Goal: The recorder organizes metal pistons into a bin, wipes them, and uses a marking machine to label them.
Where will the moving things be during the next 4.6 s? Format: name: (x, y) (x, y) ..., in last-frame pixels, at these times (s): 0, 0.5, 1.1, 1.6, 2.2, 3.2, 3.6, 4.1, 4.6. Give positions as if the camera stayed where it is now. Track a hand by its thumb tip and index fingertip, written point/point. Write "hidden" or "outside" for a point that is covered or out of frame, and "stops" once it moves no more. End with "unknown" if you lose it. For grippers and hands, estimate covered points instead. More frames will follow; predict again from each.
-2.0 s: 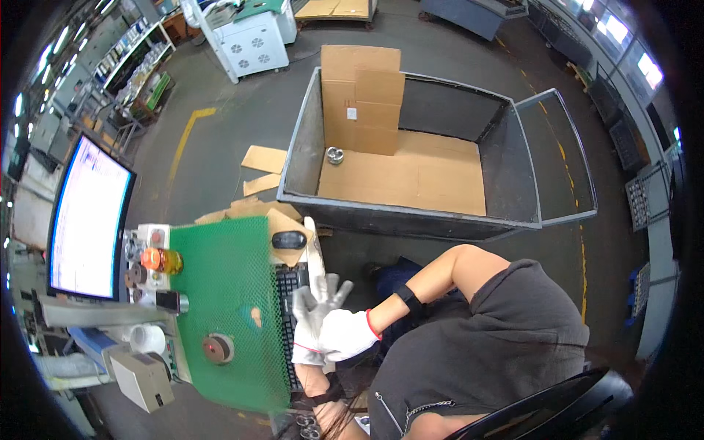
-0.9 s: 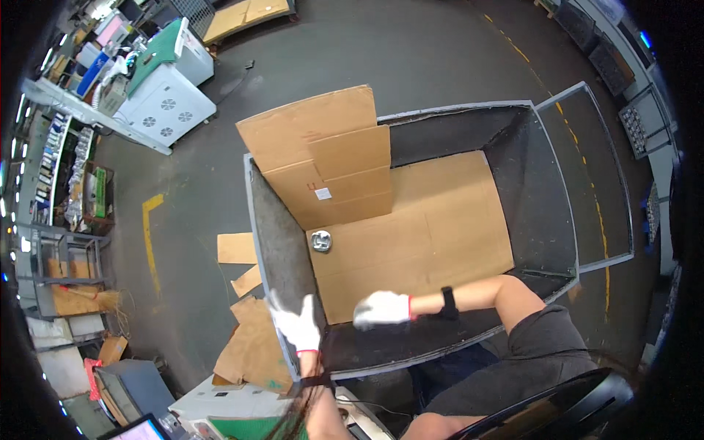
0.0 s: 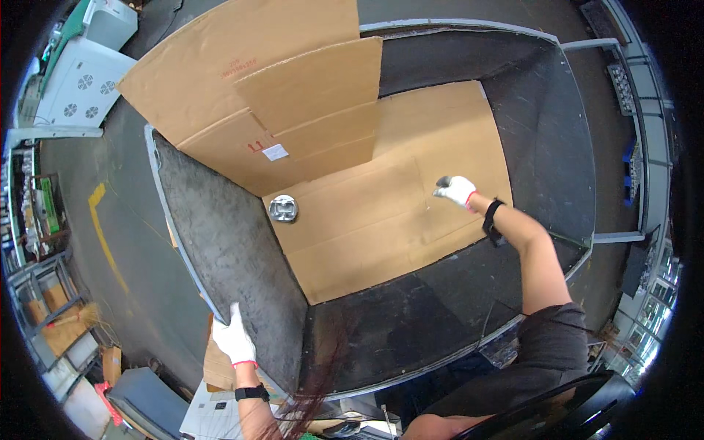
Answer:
flat brown cardboard sheets: (277, 97) (273, 89) (282, 124) (530, 110) (506, 41) (450, 40) stops
shiny metal piston: hidden hidden hidden (277, 166) (277, 166) (277, 166) (280, 169) (317, 179) (321, 206)
left hand: (232, 303)/(221, 301) (237, 302)/(229, 306) (240, 298)/(231, 304) (237, 295)/(228, 299) (232, 297)/(219, 297) (240, 309)/(233, 310) (250, 323)/(239, 319) (245, 323)/(231, 318) (242, 321)/(236, 320)
right hand: (436, 193)/(441, 183) (345, 110)/(351, 83) (341, 182)/(355, 166) (599, 110)/(587, 97) (544, 91)/(546, 94) (329, 222)/(337, 224) (282, 172)/(296, 177) (319, 183)/(310, 188) (327, 176)/(303, 189)

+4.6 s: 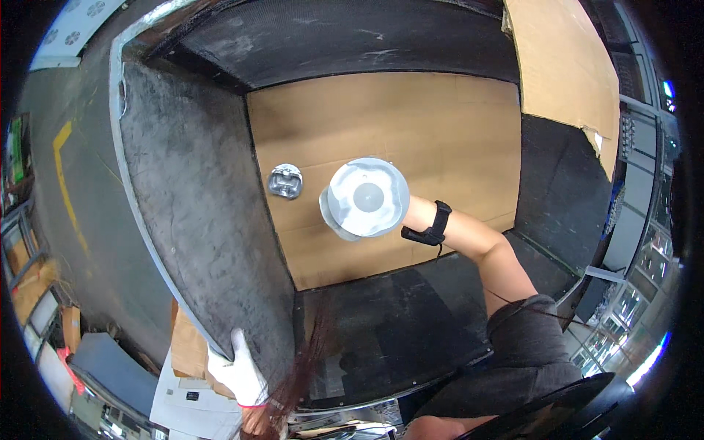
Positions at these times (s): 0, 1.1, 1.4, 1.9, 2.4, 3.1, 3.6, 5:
shiny metal piston: (367, 198) (323, 153) (289, 127) (266, 107) (259, 109) stops
shiny metal piston: (285, 181) (285, 181) (285, 181) (285, 181) (287, 181) (270, 145) (264, 147) (264, 147)
left hand: (235, 332)/(225, 328) (241, 336)/(223, 328) (243, 340)/(223, 332) (245, 343)/(225, 333) (244, 344)/(224, 334) (244, 338)/(230, 331) (243, 321)/(227, 318) (475, 390)/(473, 385)
right hand: (374, 157)/(343, 169) (334, 140)/(332, 149) (306, 119)/(311, 123) (281, 103)/(287, 108) (300, 177)/(304, 171) (285, 134)/(289, 131) (381, 291)/(387, 285) (393, 313)/(393, 297)

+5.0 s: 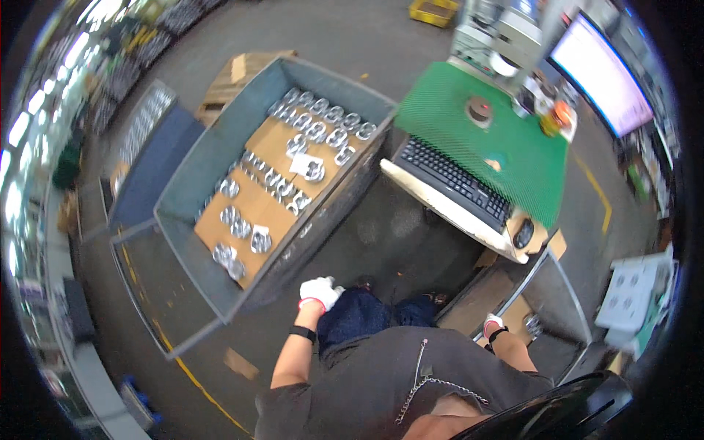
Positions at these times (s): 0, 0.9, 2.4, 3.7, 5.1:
grey-stained work glove with red cuff: hidden hidden hidden (486, 308) (472, 221)
left hand: (343, 289)/(332, 283) (525, 296)/(532, 290) (499, 282)/(496, 277) (512, 300)/(518, 306) (456, 227)/(470, 212)
right hand: (487, 314)/(489, 319) (488, 323)/(478, 321) (480, 338)/(479, 339) (509, 303)/(504, 300) (459, 189)/(457, 194)

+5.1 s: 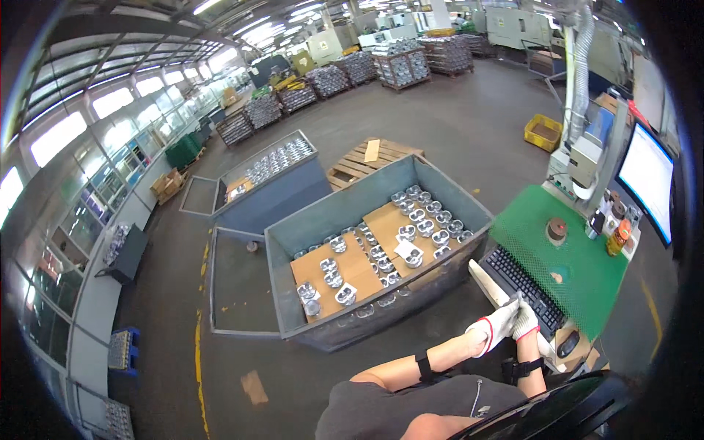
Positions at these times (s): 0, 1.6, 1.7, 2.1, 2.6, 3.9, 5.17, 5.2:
grey-stained work glove with red cuff: (524, 317) (533, 399) (536, 398) (531, 399) (513, 431) outside outside (191, 439)
left hand: (509, 311)/(523, 304) (531, 351)/(544, 351) (546, 347)/(549, 349) (541, 358)/(545, 362) (601, 233)/(604, 217) (381, 350)/(387, 359) outside outside
right hand: (522, 293)/(519, 297) (555, 358)/(558, 353) (549, 362)/(560, 350) (551, 367)/(552, 361) (555, 415)/(554, 410) outside outside outside

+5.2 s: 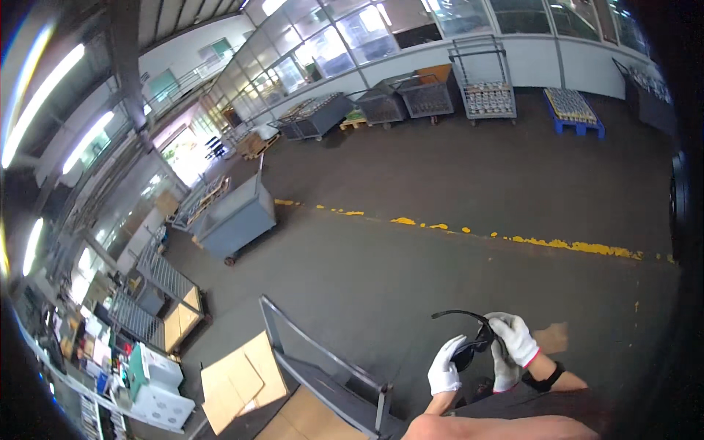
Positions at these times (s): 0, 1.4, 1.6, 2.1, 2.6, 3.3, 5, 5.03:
grey-stained work glove with red cuff: (505, 367) (326, 211) (293, 226) (271, 247) (215, 286) (197, 312) (165, 335) (166, 335)
black sunglasses: (473, 345) (308, 232) (281, 254) (220, 298) (175, 336) (136, 361) hidden hidden
left hand: (449, 365)/(462, 338) (312, 236)/(315, 242) (287, 260)/(292, 265) (221, 297)/(224, 302) (176, 336)/(178, 338) (137, 362)/(138, 363) (138, 374)/(138, 374) (139, 369)/(139, 369)
right hand: (493, 320)/(483, 323) (303, 219)/(305, 225) (275, 238)/(277, 244) (257, 258)/(262, 258) (203, 297)/(209, 297) (191, 317)/(196, 316) (164, 329)/(169, 329) (165, 329)/(171, 329)

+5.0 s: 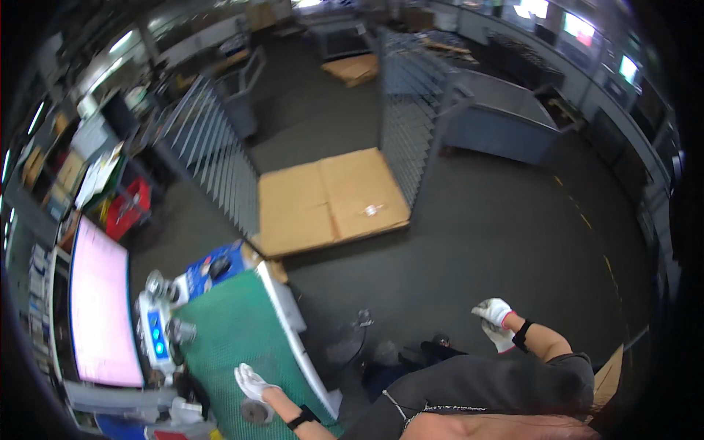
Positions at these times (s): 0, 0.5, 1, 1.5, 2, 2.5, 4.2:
grey-stained work glove with red cuff: (497, 335) (557, 307) (582, 261) (602, 293) (628, 282) (642, 298) hidden
white cotton glove: hidden hidden (583, 245) (604, 292) (630, 276) (644, 300) hidden
left hand: (244, 370)/(236, 364) (534, 271)/(534, 273) (582, 235)/(583, 244) (662, 192)/(666, 201) (675, 232)/(671, 232) unknown
right hand: (474, 311)/(479, 307) (556, 275)/(549, 274) (597, 252)/(595, 251) (615, 297)/(612, 298) (635, 283)/(633, 283) (646, 305)/(645, 307) unknown

